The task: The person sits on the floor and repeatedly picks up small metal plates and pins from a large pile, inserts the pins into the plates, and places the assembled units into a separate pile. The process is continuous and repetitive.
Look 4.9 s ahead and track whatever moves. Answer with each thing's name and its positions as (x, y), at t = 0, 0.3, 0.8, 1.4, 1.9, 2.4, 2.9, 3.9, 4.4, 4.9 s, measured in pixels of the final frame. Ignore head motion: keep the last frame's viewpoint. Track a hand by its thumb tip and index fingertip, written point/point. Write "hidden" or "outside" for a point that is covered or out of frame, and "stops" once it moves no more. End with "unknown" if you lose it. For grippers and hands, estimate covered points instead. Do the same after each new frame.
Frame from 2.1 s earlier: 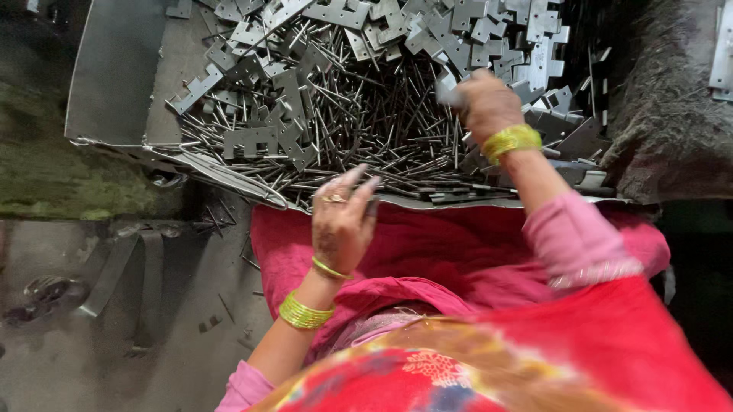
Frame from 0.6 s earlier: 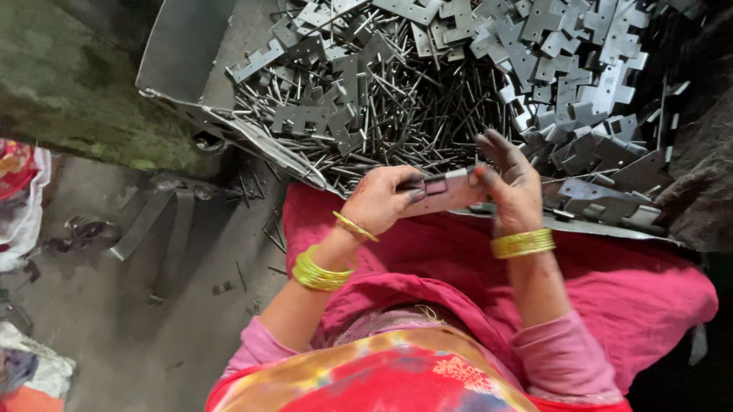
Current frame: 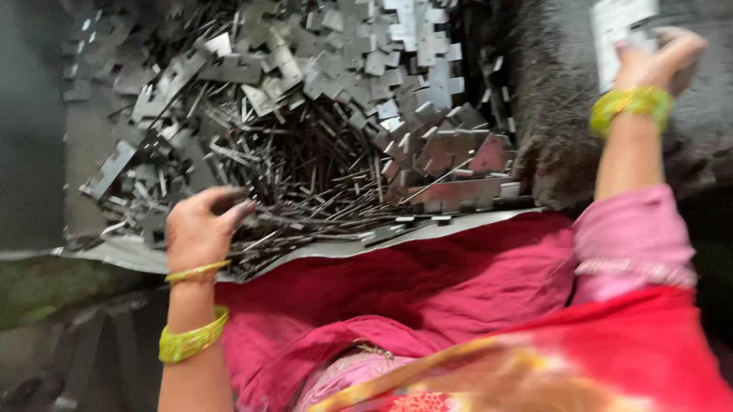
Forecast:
notched metal hinge plate: hidden (341, 178) (373, 179) (355, 166) (469, 174) (442, 178) (408, 194) (535, 141) hidden hidden
notched metal hinge plate: hidden hidden hidden hidden (339, 208) (364, 206) (392, 203) (516, 145) hidden hidden
thin metal pin: hidden hidden hidden hidden (444, 189) (433, 175) hidden hidden hidden hidden
notched metal hinge plate: hidden hidden hidden hidden hidden hidden hidden (222, 148) (337, 136) (414, 142)
left hand: (252, 204)/(242, 191) (336, 154)/(339, 152) (297, 200)/(293, 195) (357, 231)/(376, 219) (329, 193)/(329, 189) (381, 209)/(378, 193) (385, 160)/(374, 158) (237, 178)/(215, 169) (341, 122)/(334, 112) (332, 211)/(339, 202)
right hand: (625, 44)/(672, 36) (412, 158)/(414, 127) (383, 169)/(386, 171) (363, 160)/(359, 162) (460, 156)/(449, 152) (430, 167)/(425, 154) (413, 172)/(386, 169) (534, 171)/(545, 152) (538, 111)/(542, 102) (411, 126)/(397, 132)

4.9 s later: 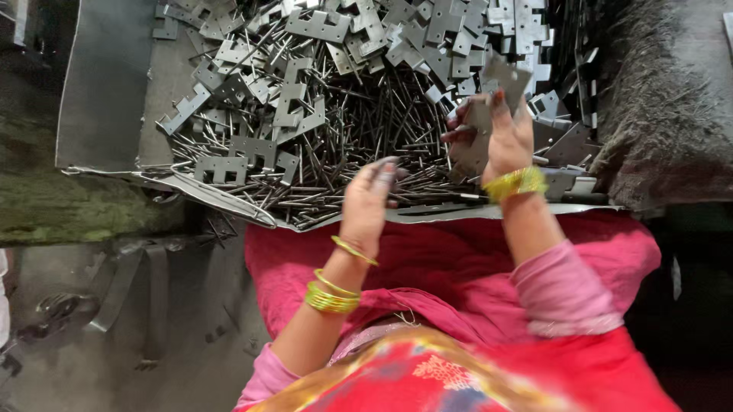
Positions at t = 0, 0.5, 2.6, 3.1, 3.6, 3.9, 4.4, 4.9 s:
notched metal hinge plate: (493, 109) (426, 116) hidden hidden hidden hidden hidden hidden
notched metal hinge plate: hidden hidden (456, 155) (430, 143) (680, 129) (606, 169) (466, 189) (437, 178)
notched metal hinge plate: hidden hidden hidden hidden (549, 129) (504, 124) (417, 203) (418, 218)
thin metal pin: hidden hidden hidden hidden (616, 112) (562, 178) (450, 212) hidden
left hand: (389, 172)/(396, 165) (429, 171)/(426, 166) (423, 137)/(429, 124) (359, 147)/(360, 139) (525, 121)/(515, 109) (486, 119)/(481, 113) (414, 163)/(418, 148) (414, 206)/(411, 187)
right hand: (493, 91)/(475, 97) (439, 114)/(436, 111) unknown

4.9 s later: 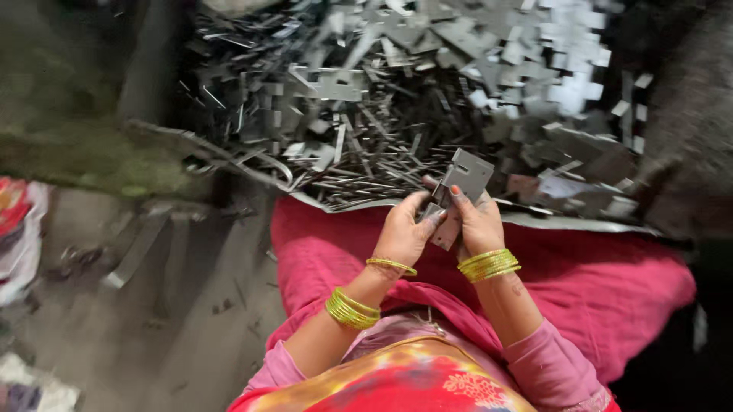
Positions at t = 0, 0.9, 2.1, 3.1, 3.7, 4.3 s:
notched metal hinge plate: (464, 183) (731, 112) hidden hidden hidden hidden
notched metal hinge plate: (442, 220) (703, 114) hidden hidden hidden hidden
notched metal hinge plate: hidden (367, 53) (450, 161) (480, 153) (482, 178) (425, 195)
notched metal hinge plate: hidden hidden hidden hidden (465, 134) (413, 209)
left hand: (441, 206)/(439, 188) (372, 102)/(359, 82) (449, 107)/(449, 105) (451, 116)/(448, 112) (454, 148)/(449, 134) (396, 194)/(401, 179)
right hand: (453, 186)/(450, 172) (706, 130)/outside (466, 156)/(466, 151) (489, 158)/(488, 157) (505, 150)/(485, 148) (435, 201)/(432, 181)

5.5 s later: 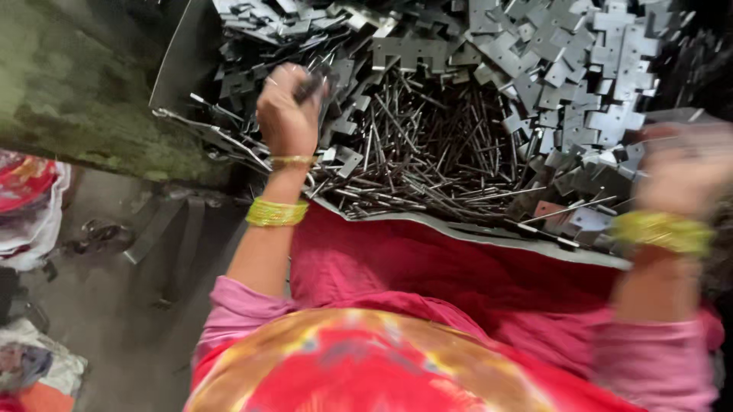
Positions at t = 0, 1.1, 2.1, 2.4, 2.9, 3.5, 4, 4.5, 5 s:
notched metal hinge plate: (326, 82) outside (458, 169) (456, 186) (705, 143) hidden hidden hidden hidden
notched metal hinge plate: hidden hidden (438, 209) (439, 198) (680, 140) hidden hidden hidden hidden
notched metal hinge plate: hidden hidden hidden hidden hidden (469, 129) (463, 150) outside (575, 199)
thin metal pin: hidden hidden hidden hidden hidden hidden hidden (684, 93) (537, 189)
left hand: (329, 97)/(317, 92) (546, 149)/(536, 144) (440, 192)/(440, 187) (436, 182)/(443, 169) (413, 61)/(422, 50) (448, 142)/(443, 117) (390, 160)/(388, 150) (597, 171)/(602, 155) (473, 119)/(473, 113)

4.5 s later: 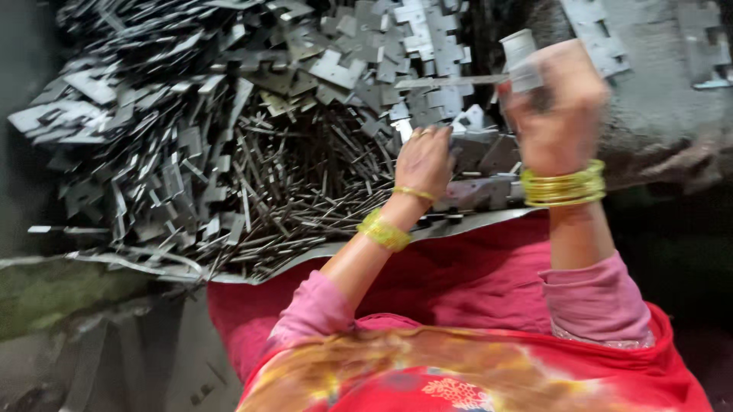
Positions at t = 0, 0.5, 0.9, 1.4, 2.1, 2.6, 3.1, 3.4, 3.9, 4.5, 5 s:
notched metal hinge plate: (522, 63) (438, 183) (374, 206) (397, 193) (339, 235) (586, 60) hidden hidden hidden hidden hidden
notched metal hinge plate: hidden (335, 170) (294, 202) (372, 216) (337, 253) (561, 66) hidden hidden hidden hidden hidden
thin metal pin: (452, 81) (407, 188) (360, 218) hidden hidden hidden hidden hidden hidden hidden hidden
notched metal hinge plate: hidden hidden hidden hidden hidden (197, 177) (402, 183) (357, 203) (563, 172) (423, 193) (403, 175)
notched metal hinge plate: hidden hidden hidden hidden hidden hidden hidden hidden (486, 138) (365, 163) (377, 221)
thin metal pin: hidden hidden hidden hidden hidden hidden hidden hidden (540, 177) (414, 194) hidden
left hand: (443, 153)/(440, 138) (319, 157)/(317, 150) (285, 179)/(279, 169) (375, 177)/(371, 158) (314, 251)/(320, 234) (197, 192)/(192, 184) (358, 209)/(357, 194) (255, 228)/(254, 218) (449, 134)/(453, 128) (348, 173)/(345, 157) (372, 217)/(372, 212)
right hand: (514, 100)/(535, 84) (437, 163)/(427, 158) (367, 188)/(357, 186) (399, 172)/(361, 176) (347, 243)/(340, 217) (570, 84)/(602, 71) (391, 159)/(376, 153) (360, 201)/(362, 201) (575, 147)/(556, 143) (431, 170)/(415, 167) (388, 180)/(392, 159)

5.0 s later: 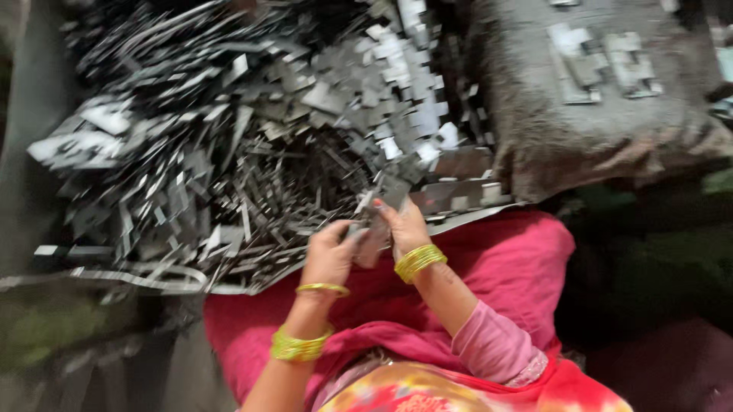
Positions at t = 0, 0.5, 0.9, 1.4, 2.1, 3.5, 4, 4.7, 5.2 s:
notched metal hinge plate: (394, 192) (497, 92) hidden hidden hidden hidden hidden hidden hidden
notched metal hinge plate: (371, 235) (481, 97) hidden hidden hidden hidden hidden hidden hidden
notched metal hinge plate: hidden hidden hidden hidden (389, 167) (400, 217) (376, 221) (338, 256) (472, 153)
notched metal hinge plate: hidden hidden hidden hidden hidden (348, 198) (346, 245) (333, 273) (457, 160)
left hand: (366, 231)/(366, 227) (353, 201)/(339, 180) (295, 231)/(292, 226) (243, 235)/(245, 223) (299, 236)/(301, 208) (326, 195)/(327, 183) (348, 201)/(351, 185) (304, 267)/(308, 257) (219, 241)/(221, 239)
right hand: (381, 196)/(384, 178) (496, 122)/(509, 116) (424, 105)/(431, 84) (338, 252)/(332, 235) (373, 175)/(357, 164) (385, 206)/(380, 196) (380, 193)/(343, 203) (353, 265)/(348, 248) (471, 171)/(476, 157)

